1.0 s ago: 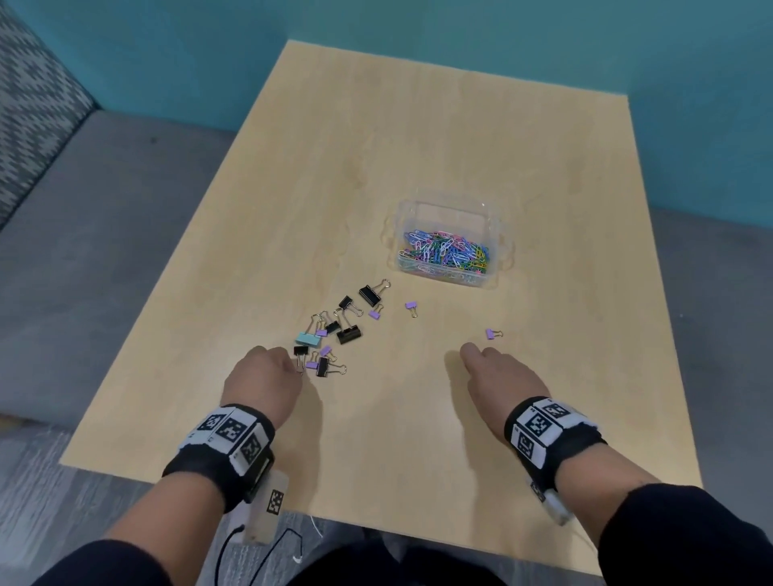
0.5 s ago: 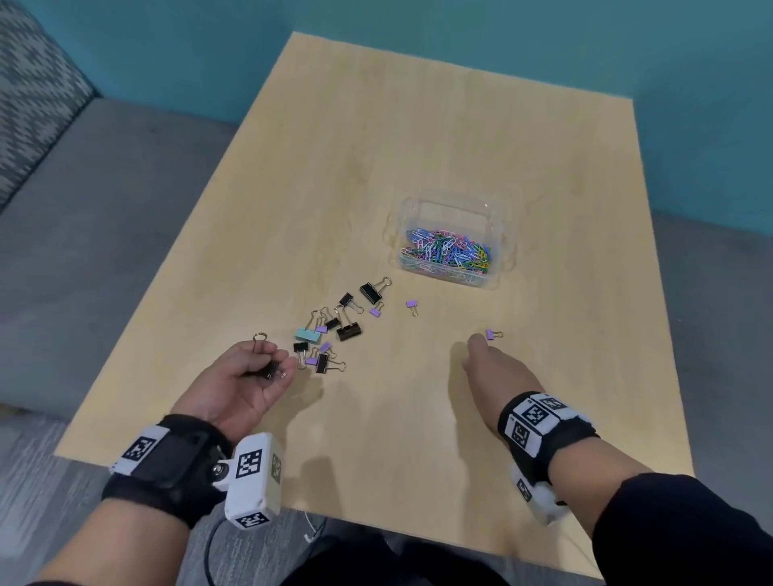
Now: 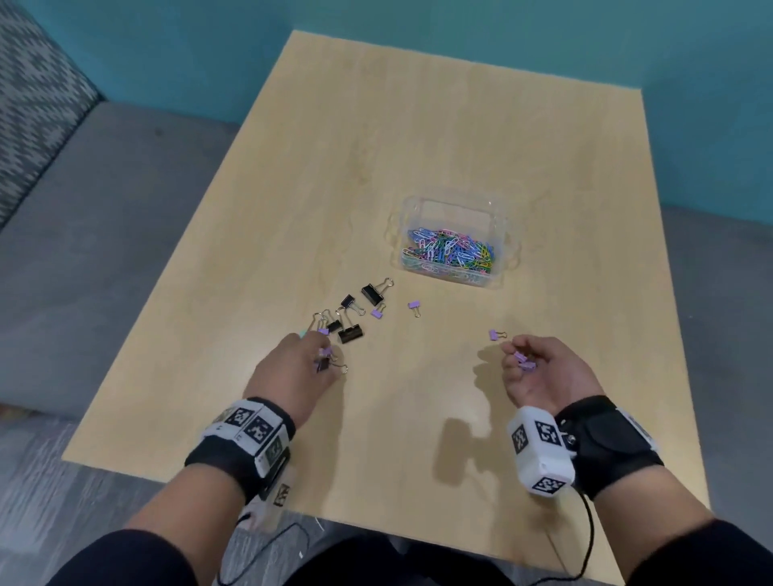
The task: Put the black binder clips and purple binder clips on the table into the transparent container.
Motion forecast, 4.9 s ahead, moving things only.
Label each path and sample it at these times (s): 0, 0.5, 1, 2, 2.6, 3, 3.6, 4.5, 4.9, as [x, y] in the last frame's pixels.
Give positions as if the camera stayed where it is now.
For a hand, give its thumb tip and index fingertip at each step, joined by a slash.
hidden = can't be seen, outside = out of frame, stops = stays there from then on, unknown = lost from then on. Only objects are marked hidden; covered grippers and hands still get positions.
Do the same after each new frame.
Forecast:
teal binder clip: [309, 338] [309, 338] [316, 337] [310, 333] [332, 290] [348, 259] [400, 240] [462, 217] [462, 217]
medium black binder clip: [322, 364] hidden hidden hidden [299, 352] [333, 290] [443, 212] [431, 210] [431, 210]
purple binder clip: [494, 335] [496, 333] [524, 329] hidden hidden hidden hidden hidden hidden
purple binder clip: [524, 360] [534, 355] [546, 351] hidden hidden hidden hidden hidden hidden
purple binder clip: [413, 306] [413, 306] [413, 306] hidden [472, 208] [421, 208] stops
purple binder clip: [312, 363] [312, 363] [312, 363] [312, 363] [312, 363] [312, 363] [312, 363] [319, 345] [322, 337]
left hand: [336, 366]/[329, 349] [338, 369]/[326, 365] [309, 336]/[315, 351] [324, 340]/[294, 330] [315, 335]/[286, 329] [365, 262]/[342, 253] [473, 203]/[459, 186] [324, 349]/[305, 339] [310, 353]/[305, 351]
right hand: [518, 342]/[514, 345] [498, 336]/[507, 333] [517, 330]/[531, 336] [415, 304]/[418, 300] [477, 204]/[470, 202] [489, 195]/[484, 198] [538, 368]/[556, 378] [390, 308]/[393, 298] [384, 310]/[383, 296]

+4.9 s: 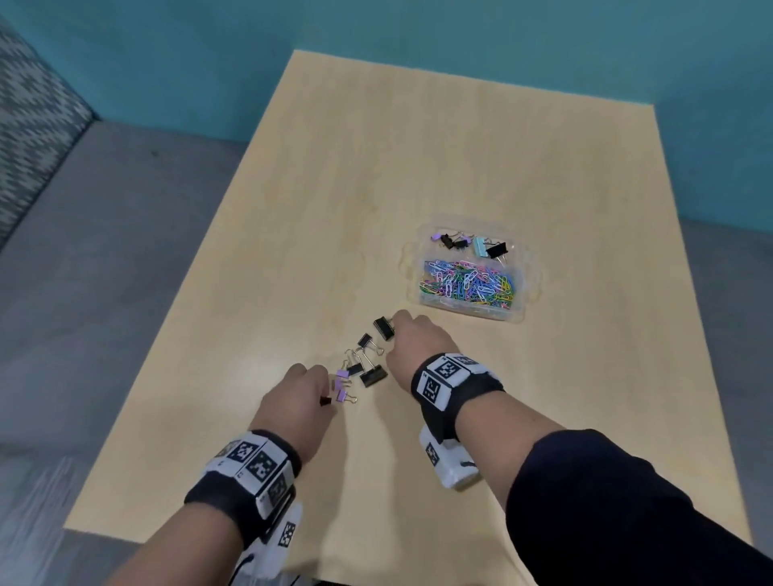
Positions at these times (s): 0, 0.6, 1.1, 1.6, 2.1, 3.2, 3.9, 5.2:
large black binder clip: [384, 327] [384, 327] [384, 327] [384, 327] [383, 326] [471, 224] [455, 234] [455, 234]
large black binder clip: [373, 376] [373, 376] [375, 377] [430, 354] hidden hidden hidden hidden
left hand: [327, 400]/[323, 401] [308, 392]/[318, 381] [353, 403]/[340, 403] [347, 399]/[349, 393] [352, 413]/[339, 416] [343, 376]/[330, 380] [430, 229]/[441, 231] [330, 378]/[336, 360]
right hand: [403, 351]/[402, 335] [410, 373]/[393, 357] [371, 381]/[383, 362] [429, 345]/[417, 334] [394, 328]/[404, 326] [483, 226]/[467, 219] [436, 382]/[435, 388] [406, 350]/[392, 342]

